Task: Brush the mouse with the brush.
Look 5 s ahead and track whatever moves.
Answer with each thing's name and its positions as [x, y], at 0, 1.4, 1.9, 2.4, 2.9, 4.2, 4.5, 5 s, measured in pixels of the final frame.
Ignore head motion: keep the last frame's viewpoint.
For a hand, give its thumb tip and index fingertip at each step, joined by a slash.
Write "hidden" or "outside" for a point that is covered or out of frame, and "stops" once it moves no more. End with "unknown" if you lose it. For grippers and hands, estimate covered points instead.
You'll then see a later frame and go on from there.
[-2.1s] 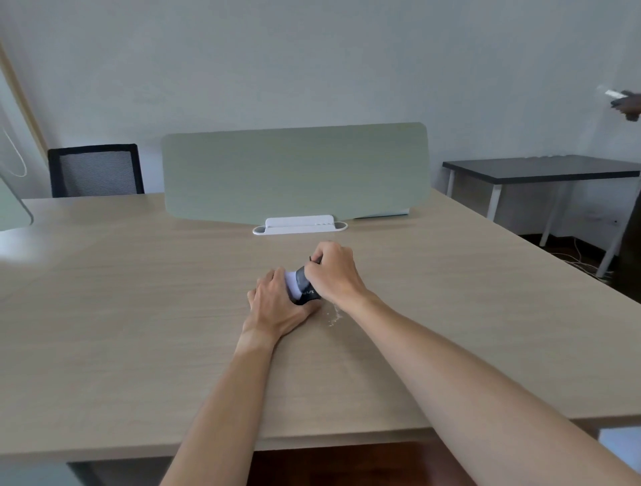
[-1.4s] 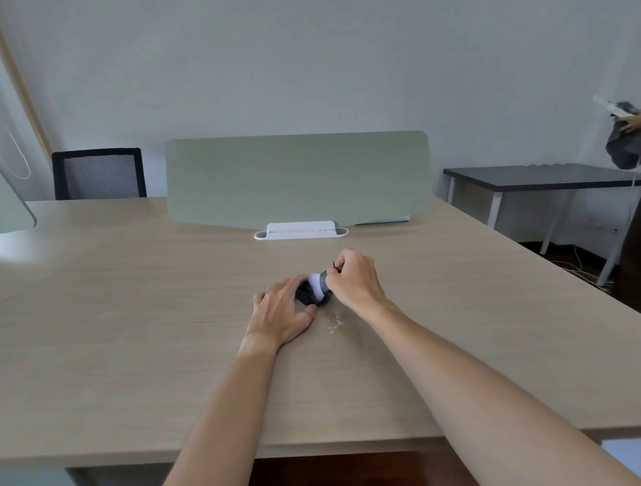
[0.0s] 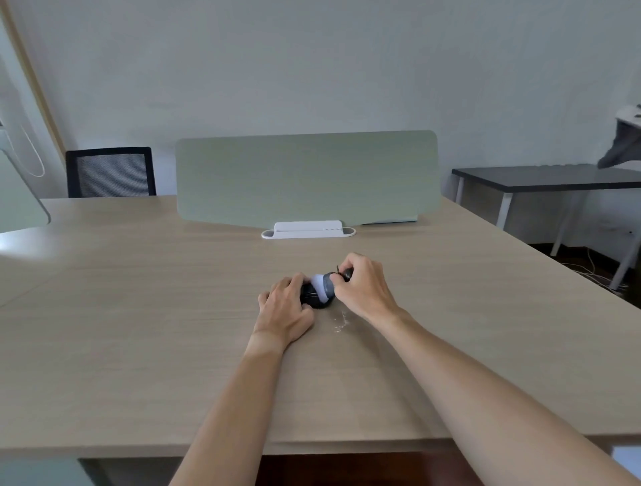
black brush with lavender bristles: [330, 284] [340, 278] [341, 283] [332, 282] [327, 282] [320, 287] [344, 281] [339, 281]
left hand: [302, 308]/[308, 288] [310, 302]/[301, 286] [307, 302]/[300, 280] [311, 301]/[300, 285] [319, 303]/[298, 275] [319, 305]/[301, 286] [313, 305]/[302, 285] [308, 306]/[301, 285]
right hand: [340, 276]/[343, 279] [349, 273]/[355, 279] [353, 280]/[358, 281] [343, 278]/[348, 279] [336, 276]/[343, 277] [331, 275]/[336, 279] [355, 271]/[357, 273] [349, 265]/[352, 270]

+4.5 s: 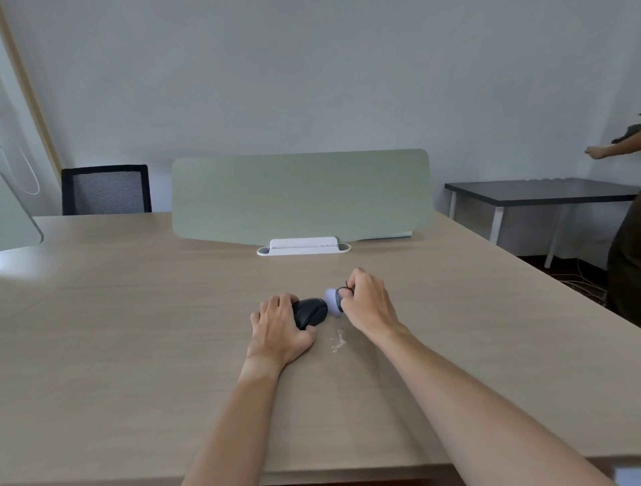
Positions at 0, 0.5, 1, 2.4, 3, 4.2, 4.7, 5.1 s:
black brush with lavender bristles: [340, 300] [335, 300] [333, 299] [334, 302] [327, 300] stops
left hand: [309, 325]/[298, 304] [304, 325]/[297, 303] [304, 325]/[295, 303] [294, 319]/[304, 300] [291, 312]/[307, 309] [307, 324]/[297, 291] stops
right hand: [351, 289]/[353, 291] [345, 284]/[348, 289] [342, 296]/[347, 297] [344, 288]/[348, 294] [335, 285]/[339, 293] stops

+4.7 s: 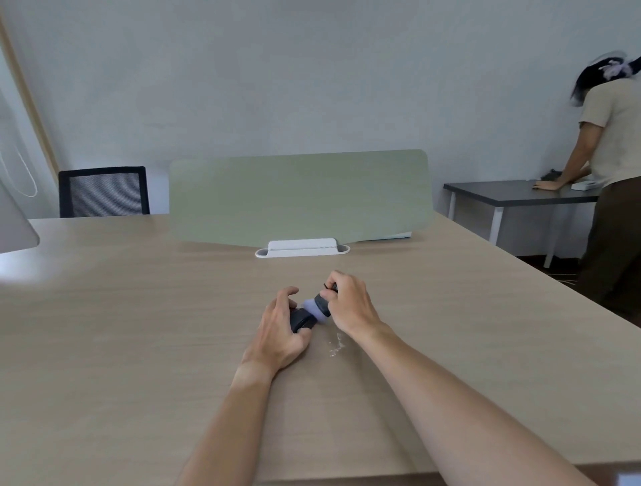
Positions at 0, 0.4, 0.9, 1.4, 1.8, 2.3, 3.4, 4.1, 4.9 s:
left hand: [303, 329]/[298, 291] [301, 330]/[297, 289] [300, 332]/[294, 289] [302, 332]/[297, 288] [301, 332]/[297, 289] [300, 332]/[296, 287] [303, 328]/[302, 325] [317, 333]/[302, 313] [308, 332]/[306, 311]
right hand: [327, 288]/[331, 293] [329, 289]/[333, 296] [332, 286]/[335, 290] [345, 287]/[343, 295] [343, 283]/[340, 287] [337, 289]/[335, 287] [331, 290]/[324, 291] [330, 290]/[326, 294] [341, 287]/[332, 286]

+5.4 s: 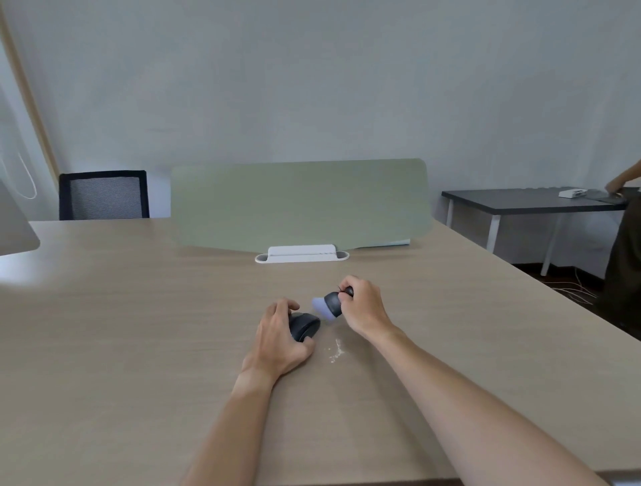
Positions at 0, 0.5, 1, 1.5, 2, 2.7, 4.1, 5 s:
black brush with lavender bristles: [334, 303] [327, 303] [325, 305] [320, 306] [324, 310] [330, 313] [323, 311] [320, 317]
left hand: [307, 340]/[297, 310] [299, 342]/[300, 308] [294, 341]/[301, 304] [287, 337]/[299, 305] [318, 331]/[303, 319] [313, 337]/[296, 300] [306, 336]/[297, 317] [294, 337]/[302, 310]
right hand: [347, 297]/[343, 298] [343, 293]/[339, 296] [343, 298]/[339, 298] [339, 297]/[335, 300] [343, 299]/[339, 303] [343, 296]/[340, 301] [336, 297]/[331, 299] [327, 300]/[331, 308]

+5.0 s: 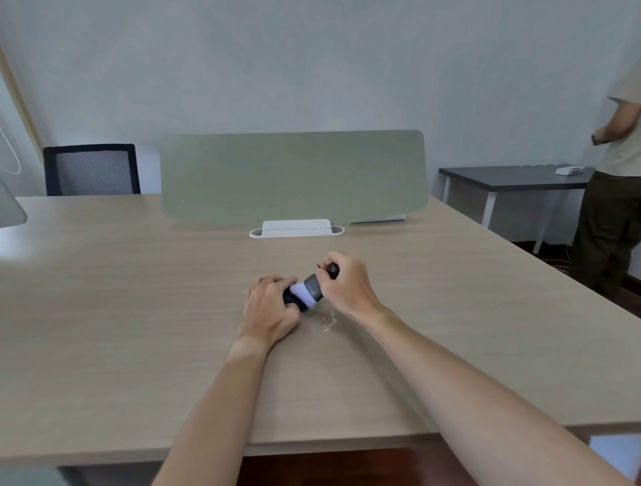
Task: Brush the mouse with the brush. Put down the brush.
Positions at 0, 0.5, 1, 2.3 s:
black brush with lavender bristles: [314, 287] [307, 293] [313, 293] [344, 274]
left hand: [288, 306]/[296, 281] [289, 306]/[292, 295] [289, 306]/[294, 282] [300, 290]/[299, 284]
right hand: [321, 270]/[325, 278] [312, 291]/[325, 291] [321, 281]/[328, 284] [362, 277]/[361, 288]

